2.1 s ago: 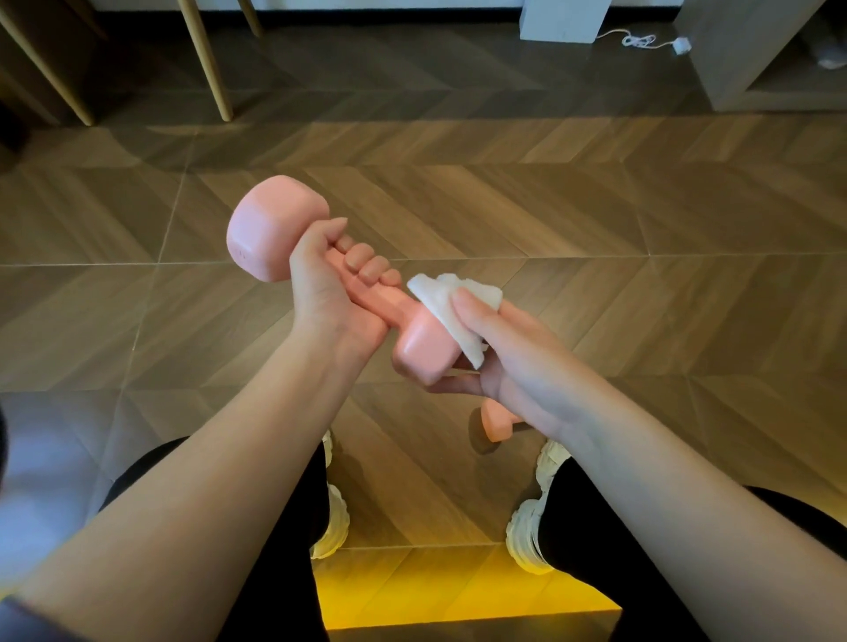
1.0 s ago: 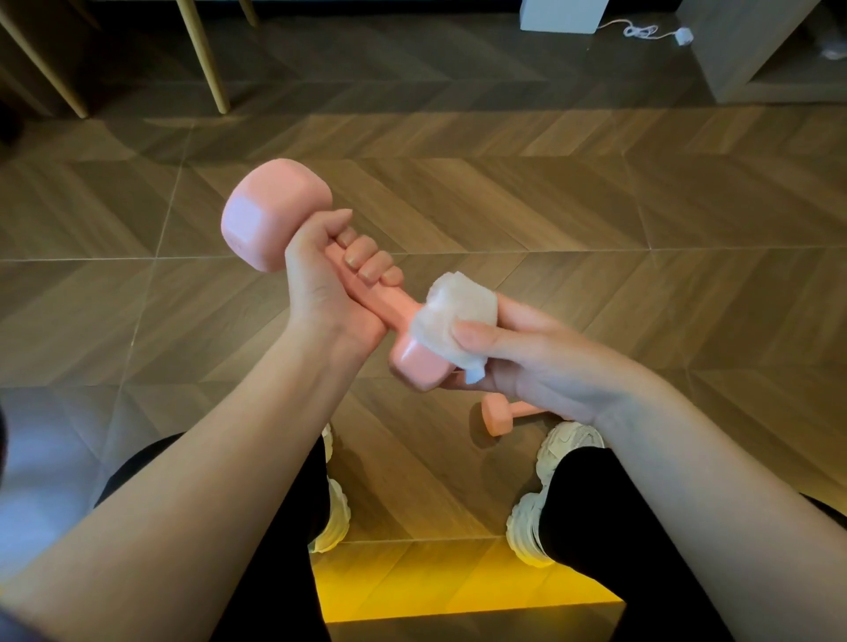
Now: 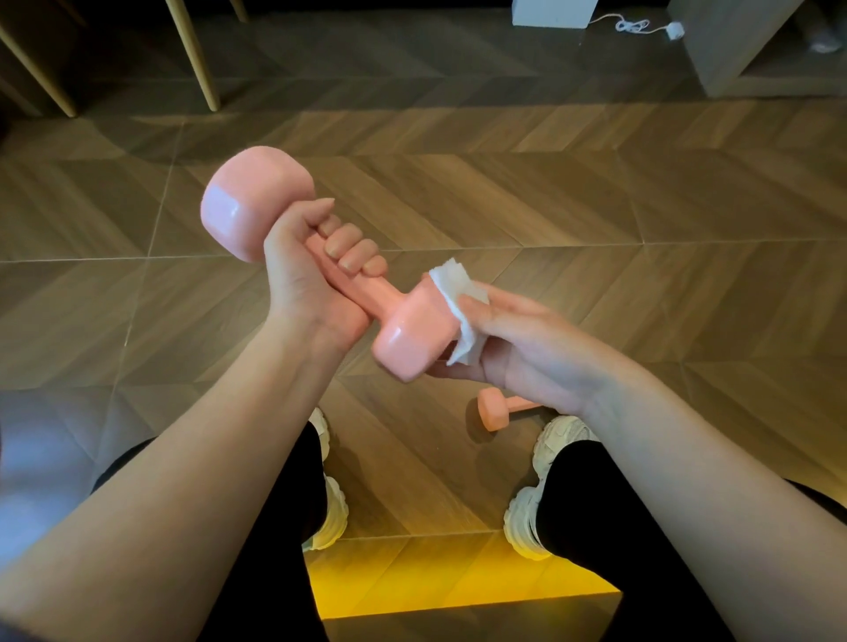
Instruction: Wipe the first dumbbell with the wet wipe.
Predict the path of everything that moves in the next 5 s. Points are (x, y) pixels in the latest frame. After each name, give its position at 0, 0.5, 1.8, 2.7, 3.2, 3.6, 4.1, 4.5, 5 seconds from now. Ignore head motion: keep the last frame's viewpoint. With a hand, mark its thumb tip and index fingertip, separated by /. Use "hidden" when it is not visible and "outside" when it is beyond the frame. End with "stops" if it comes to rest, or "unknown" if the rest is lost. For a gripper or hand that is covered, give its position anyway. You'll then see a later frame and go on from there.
white wet wipe: (461, 306) (430, 312) (427, 309) (429, 298) (437, 302) (429, 307) (431, 316) (475, 284) (443, 300)
left hand: (338, 209)/(320, 239) (348, 210)/(332, 238) (335, 208)/(316, 240) (335, 207)/(320, 238) (341, 212)/(326, 241) (339, 199)/(327, 231) (339, 209)/(322, 238) (347, 205)/(331, 232) (356, 208)/(337, 234)
right hand: (448, 301)/(415, 294) (422, 306)/(411, 280) (413, 308)/(405, 281) (419, 292)/(418, 263) (428, 294)/(415, 286) (417, 318)/(401, 289) (428, 329)/(414, 276) (451, 278)/(427, 289) (426, 284)/(416, 280)

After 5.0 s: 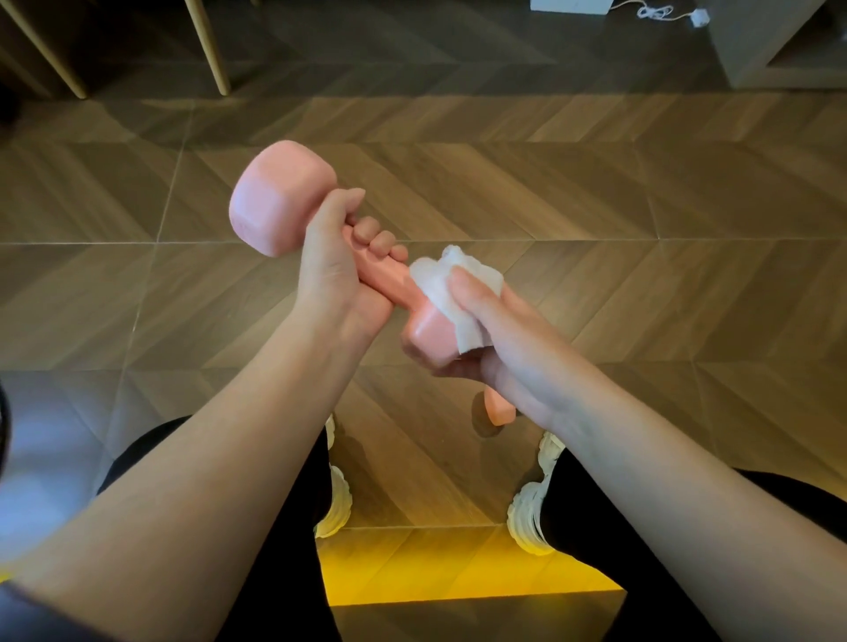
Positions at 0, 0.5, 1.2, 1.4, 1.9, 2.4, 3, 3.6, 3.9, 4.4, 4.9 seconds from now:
pink dumbbell: (367, 261) (364, 256) (368, 260) (376, 268) (418, 289) (385, 283) (391, 292) (402, 272) (394, 277) (391, 280) (396, 271)
white wet wipe: (457, 291) (450, 292) (474, 304) (454, 316) (470, 342) (454, 348) (438, 342) (453, 330) (452, 338) (441, 334) (448, 325)
left hand: (369, 194)/(349, 221) (366, 196)/(345, 223) (374, 196)/(350, 222) (389, 208)/(363, 231) (464, 249)/(430, 268) (416, 229)/(388, 244) (426, 242)/(395, 255) (434, 219)/(428, 235) (430, 229)/(413, 245) (420, 215)/(403, 244) (420, 209)/(407, 236)
right hand: (440, 275)/(429, 271) (438, 276)/(425, 273) (459, 293)/(413, 309) (437, 309)/(407, 326) (434, 333)/(429, 342) (458, 394)/(423, 336) (434, 406)/(423, 360) (425, 387)/(441, 350) (429, 388)/(438, 335) (413, 401)/(427, 347) (430, 383)/(439, 339)

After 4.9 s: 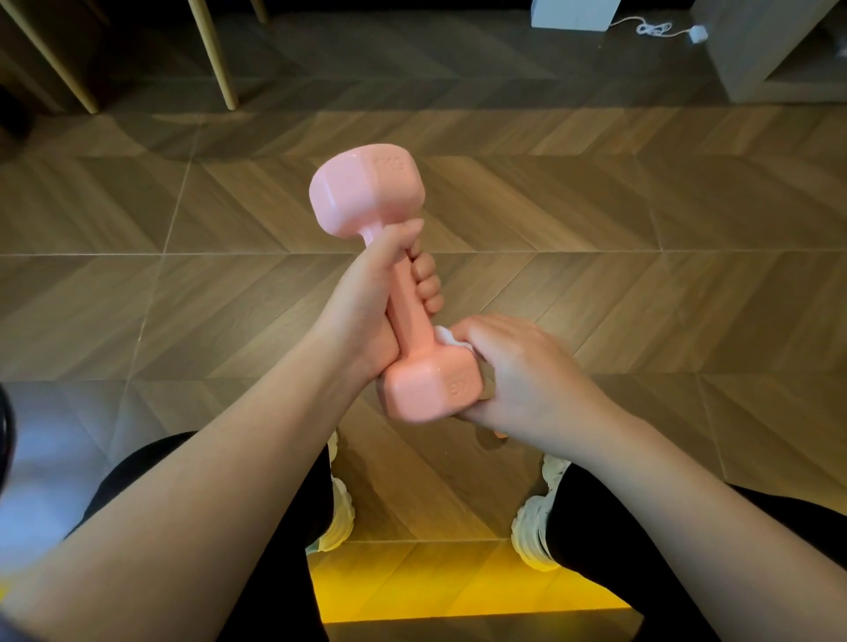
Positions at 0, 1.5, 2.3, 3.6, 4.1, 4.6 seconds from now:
pink dumbbell: (401, 287) (399, 297) (407, 295) (398, 308) (400, 298) (392, 299)
white wet wipe: (453, 340) (449, 349) (458, 355) (452, 365) (460, 367) (433, 383)
left hand: (425, 226)/(413, 253) (426, 245)/(403, 263) (430, 252)/(422, 260) (425, 272)/(408, 279) (428, 266)/(411, 270) (422, 264)/(401, 269)
right hand: (434, 398)/(444, 354) (420, 424)/(430, 363) (440, 391)/(458, 347) (453, 414)/(432, 364) (455, 411)/(446, 360) (444, 393)/(411, 356)

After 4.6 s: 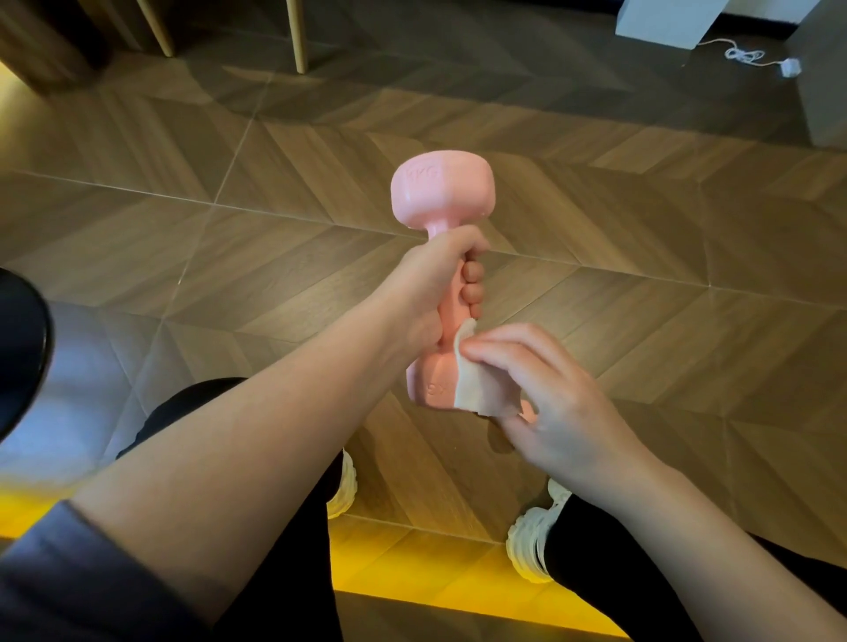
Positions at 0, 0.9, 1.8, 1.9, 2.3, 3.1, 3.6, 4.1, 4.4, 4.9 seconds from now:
pink dumbbell: (451, 285) (472, 286) (474, 281) (479, 286) (482, 280) (473, 287) (471, 286) (467, 284) (475, 285) (467, 284)
white wet wipe: (480, 376) (511, 371) (513, 349) (509, 344) (520, 341) (507, 336) (498, 334) (498, 337) (502, 341) (503, 348)
left hand: (488, 255)/(469, 256) (517, 243)/(491, 257) (513, 243)/(498, 256) (521, 251)/(504, 265) (517, 253)/(502, 257) (515, 249)/(497, 255) (518, 245)/(499, 253) (511, 252)/(493, 256) (511, 264)/(490, 257) (507, 257)/(488, 261)
right hand: (489, 388)/(464, 345) (476, 411)/(500, 365) (490, 399)/(505, 348) (489, 401)/(502, 358) (506, 388)/(521, 338) (500, 397)/(511, 344) (493, 388)/(500, 341) (493, 384)/(498, 338) (496, 391)/(503, 343) (498, 394)/(499, 340)

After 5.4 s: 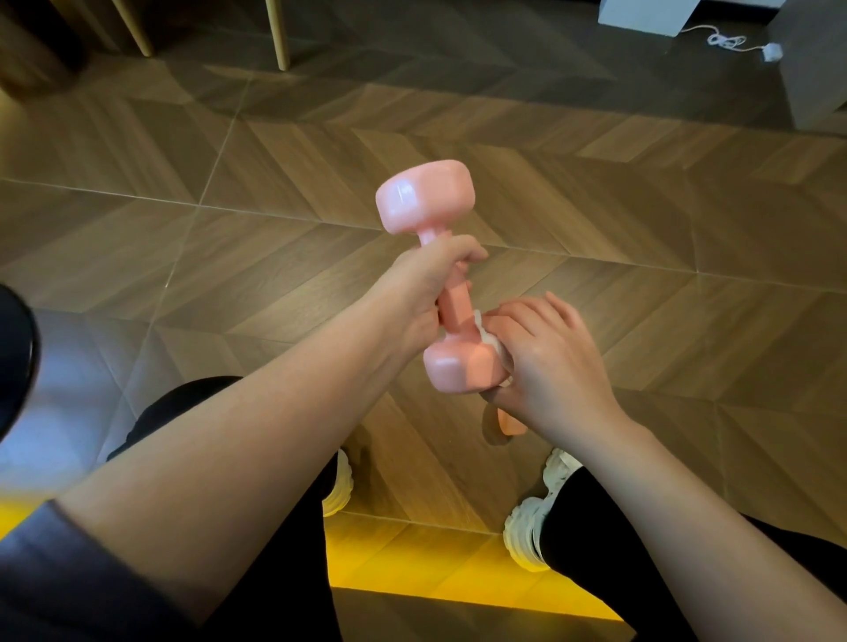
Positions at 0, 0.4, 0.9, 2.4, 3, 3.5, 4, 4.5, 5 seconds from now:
pink dumbbell: (449, 282) (439, 275) (434, 265) (440, 270) (468, 306) (462, 312) (455, 333) (456, 327) (474, 332)
white wet wipe: (491, 340) (481, 341) (496, 347) (495, 322) (599, 237) (568, 242) (541, 255) (555, 249) (570, 246)
left hand: (482, 259)/(465, 258) (476, 246)/(455, 250) (470, 230)/(448, 238) (473, 189)/(468, 233) (555, 265)/(516, 288) (554, 306)/(507, 303) (552, 318)/(501, 318) (533, 274)/(493, 308) (553, 324)/(515, 331)
right hand: (489, 388)/(487, 334) (462, 390)/(474, 336) (464, 364)/(496, 334) (511, 325)/(486, 304) (619, 260)/(593, 224) (590, 272)/(562, 238) (578, 285)/(546, 245) (588, 277)/(557, 240) (599, 271)/(563, 242)

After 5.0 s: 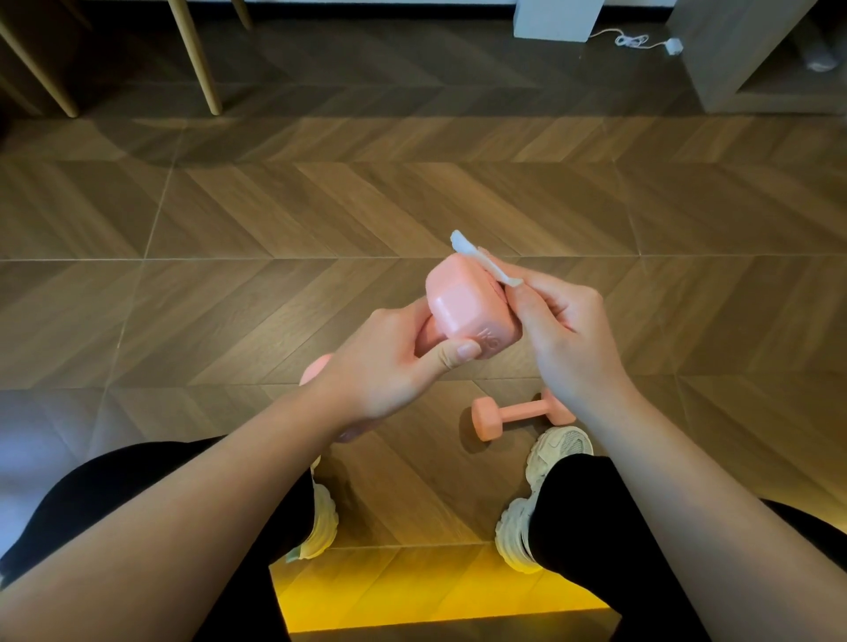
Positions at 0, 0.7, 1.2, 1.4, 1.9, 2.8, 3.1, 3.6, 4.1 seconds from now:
pink dumbbell: (405, 353) (419, 361) (422, 357) (423, 369) (421, 363) (419, 363) (409, 350) (416, 356) (408, 360)
white wet wipe: (482, 258) (484, 267) (488, 263) (478, 269) (487, 262) (486, 261) (500, 265) (495, 255) (490, 270)
left hand: (476, 335)/(445, 345) (476, 332)/(444, 358) (479, 323)/(453, 353) (490, 341)/(454, 367) (483, 331)/(450, 359) (478, 312)/(452, 349) (448, 272)/(441, 332) (465, 294)/(450, 344) (457, 286)/(440, 338)
right hand: (512, 278)/(475, 255) (514, 285)/(483, 262) (521, 284)/(486, 261) (511, 293)/(478, 264) (521, 284)/(483, 263) (521, 286)/(487, 255) (527, 283)/(493, 253) (526, 278)/(486, 256) (519, 284)/(486, 250)

